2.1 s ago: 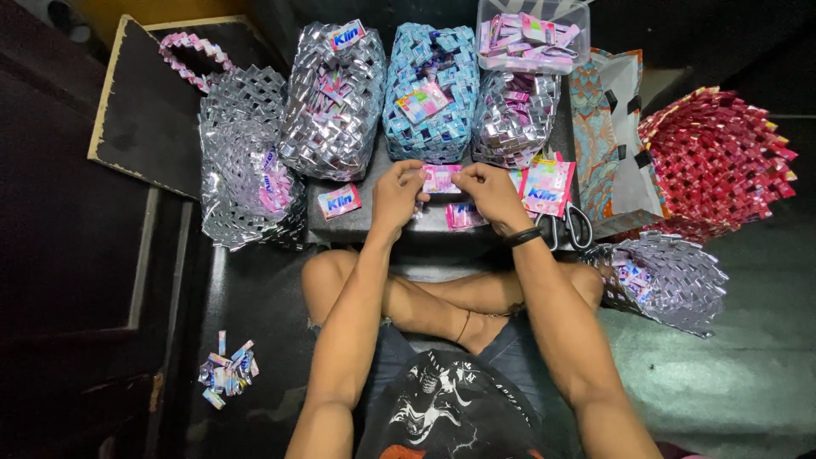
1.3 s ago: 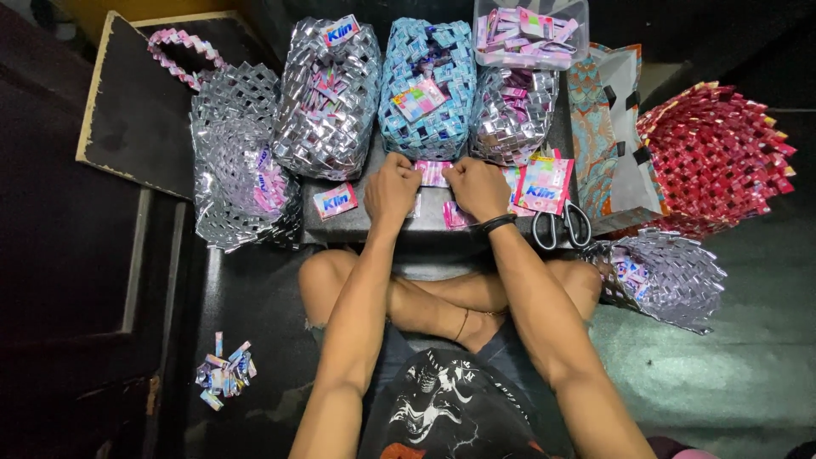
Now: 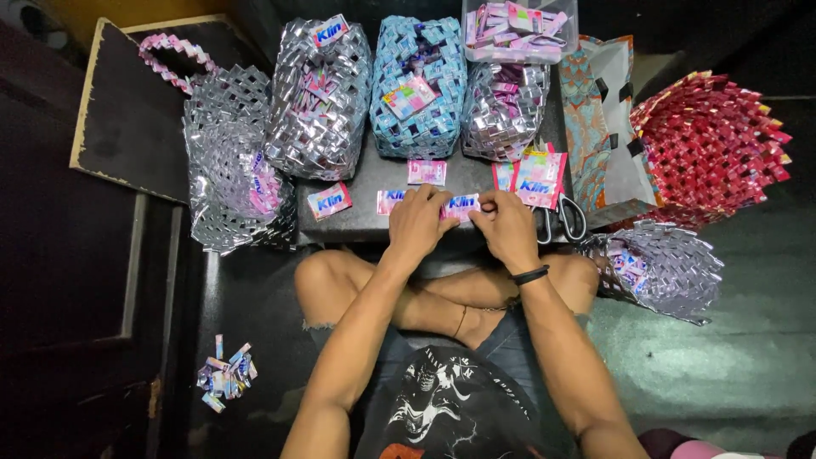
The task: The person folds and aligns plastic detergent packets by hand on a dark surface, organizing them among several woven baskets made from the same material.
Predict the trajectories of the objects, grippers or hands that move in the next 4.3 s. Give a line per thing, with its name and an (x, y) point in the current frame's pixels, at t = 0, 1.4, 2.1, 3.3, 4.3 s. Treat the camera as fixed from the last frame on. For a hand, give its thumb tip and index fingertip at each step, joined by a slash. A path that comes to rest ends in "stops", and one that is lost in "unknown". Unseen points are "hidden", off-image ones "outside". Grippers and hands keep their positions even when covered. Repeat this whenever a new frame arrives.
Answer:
Klin logo packet piece: (462, 205) (464, 208) (464, 209) (431, 196) (389, 197)
left hand: (454, 221)/(449, 197) (461, 215)/(458, 206) (457, 202)/(459, 205) (431, 193)/(407, 164) (377, 201)/(373, 205)
right hand: (471, 217)/(482, 204) (476, 211)/(475, 203) (470, 215)/(471, 203) (448, 197)/(446, 189) (405, 188)/(408, 187)

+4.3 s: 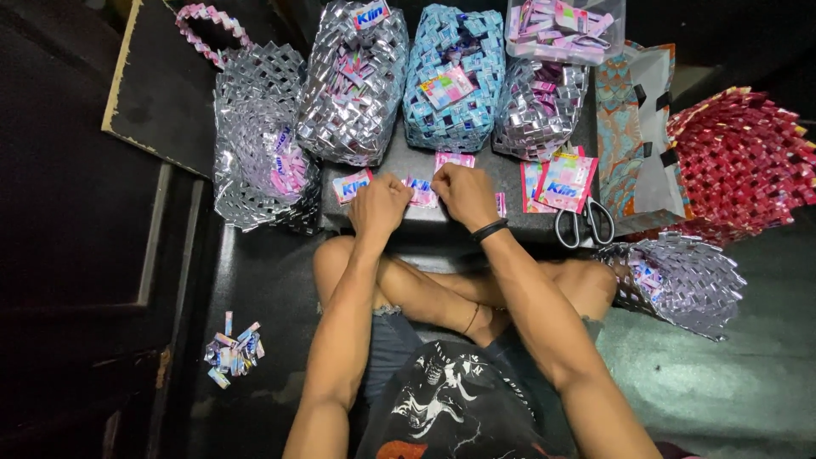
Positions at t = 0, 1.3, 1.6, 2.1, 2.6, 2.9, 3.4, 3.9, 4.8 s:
pink detergent packet piece: (498, 204) (494, 209) (495, 209) (496, 206) (499, 204) (498, 208) (499, 209) (482, 199) (459, 166)
left hand: (407, 195)/(403, 199) (497, 228)/(486, 200) (503, 222)/(485, 209) (505, 218)/(484, 209) (506, 208)/(485, 211) (493, 207)/(482, 213) (491, 207)/(484, 215) (474, 205)/(476, 202) (443, 169)/(441, 168)
right hand: (436, 185)/(438, 184) (514, 219)/(512, 213) (512, 218)/(509, 210) (514, 215)/(513, 207) (512, 218)/(511, 210) (512, 218)/(510, 211) (505, 215)/(511, 207) (504, 195)/(494, 199) (474, 164)/(489, 162)

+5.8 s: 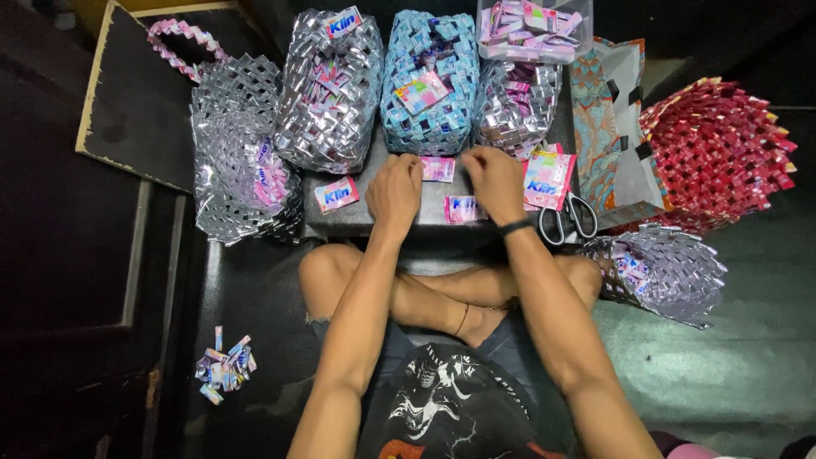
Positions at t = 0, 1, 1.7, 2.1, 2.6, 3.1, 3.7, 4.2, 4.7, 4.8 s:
Klin logo packet piece: (463, 209) (479, 205) (479, 206) (471, 191) (409, 182) (397, 193) (399, 198) (407, 197) stops
left hand: (414, 166)/(417, 167) (482, 218)/(472, 211) (469, 214)/(463, 216) (459, 213)/(460, 220) (394, 181)/(389, 177) (383, 192)/(379, 192) (388, 193)/(387, 190) (488, 223)/(483, 193) (479, 215)/(488, 202) (479, 214)/(488, 202)
right hand: (464, 159)/(467, 161) (496, 212)/(494, 203) (491, 218)/(489, 210) (474, 201)/(473, 205) (423, 185)/(431, 177) (413, 195)/(420, 185) (429, 184)/(431, 181) (500, 211)/(497, 207) stops

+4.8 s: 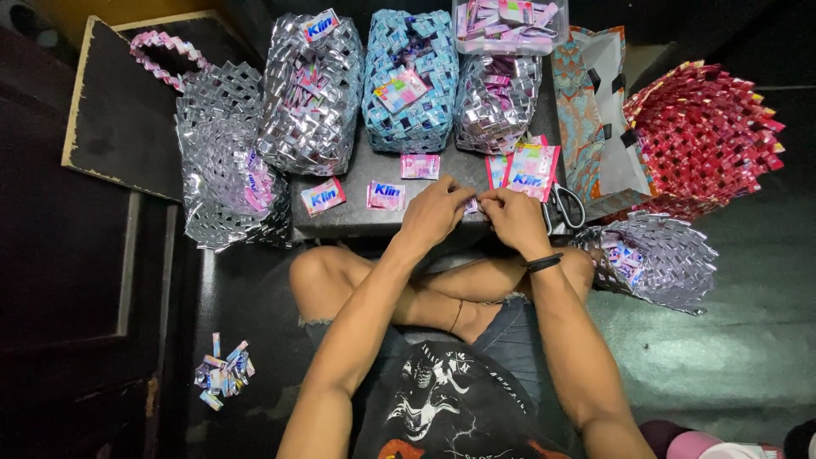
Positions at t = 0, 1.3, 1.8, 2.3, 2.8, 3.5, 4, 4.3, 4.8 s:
pink detergent packet piece: (471, 205) (468, 204) (461, 199) (431, 203) (421, 163) stops
left hand: (462, 209)/(471, 196) (453, 206)/(470, 197) (442, 192)/(449, 191) (430, 200)/(434, 175) (410, 167)/(401, 159) (404, 163)/(393, 160) (404, 166)/(393, 161) (435, 189)/(428, 176) (459, 215)/(452, 189)
right hand: (487, 205)/(482, 201) (483, 207)/(487, 201) (477, 207)/(487, 201) (450, 198)/(452, 195) (439, 167)/(441, 169) (436, 161)/(439, 162) (436, 161)/(439, 162) (485, 182)/(485, 178) (473, 210)/(478, 199)

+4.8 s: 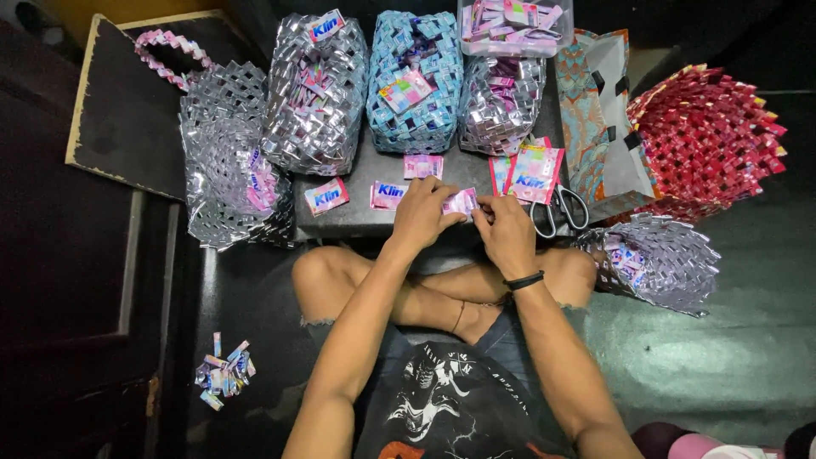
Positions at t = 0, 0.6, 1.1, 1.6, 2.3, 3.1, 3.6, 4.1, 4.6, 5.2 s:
pink detergent packet piece: (460, 201) (458, 203) (460, 199) (462, 200) (463, 202) (447, 195) (425, 160) stops
left hand: (461, 218)/(454, 193) (462, 218)/(455, 198) (468, 210)/(458, 205) (462, 215)/(460, 203) (457, 203)/(453, 205) (450, 203)/(437, 198) (404, 165)/(405, 166) (403, 169)/(396, 168) (441, 194)/(439, 183) (457, 217)/(451, 191)
right hand: (475, 214)/(480, 202) (470, 208)/(473, 202) (475, 209)/(470, 198) (468, 207)/(469, 199) (473, 210)/(471, 195) (461, 183)/(462, 183) (440, 159)/(451, 154) (439, 165)/(445, 162) (470, 172)/(469, 165) (472, 209)/(478, 199)

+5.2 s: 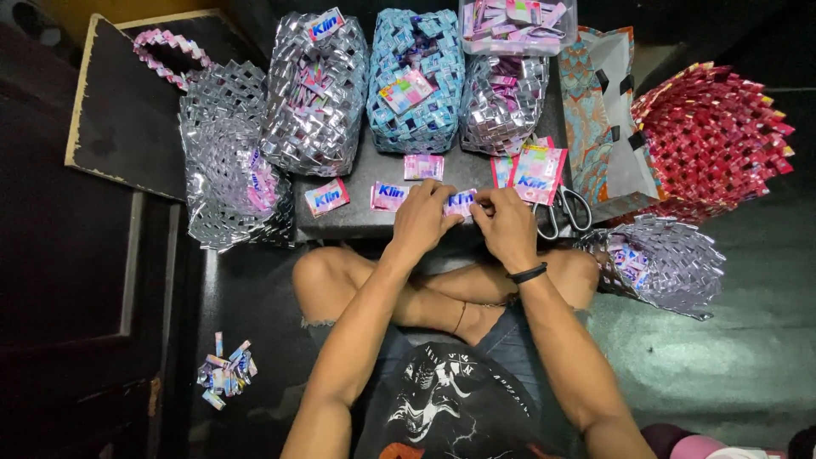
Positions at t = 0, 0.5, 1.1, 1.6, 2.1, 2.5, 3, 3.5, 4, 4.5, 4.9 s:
Klin logo packet piece: (460, 203) (459, 203) (428, 187) (390, 189) stops
left hand: (457, 218)/(452, 192) (455, 214)/(455, 196) (414, 183)/(410, 180) (378, 186)/(376, 190) (374, 190)/(374, 191) (371, 192)/(370, 193) (374, 194)/(373, 194) (454, 213)/(449, 191) (453, 215)/(451, 188) (459, 213)/(453, 188) (457, 200)/(454, 194)
right hand: (473, 210)/(479, 200) (472, 208)/(474, 203) (446, 191)/(448, 195) (405, 190)/(414, 192) (412, 189)/(414, 194) (409, 192)/(413, 198) (409, 188)/(411, 191) (481, 200)/(478, 193) (470, 203)/(478, 189) (476, 196)/(470, 189) (476, 194)/(471, 188)

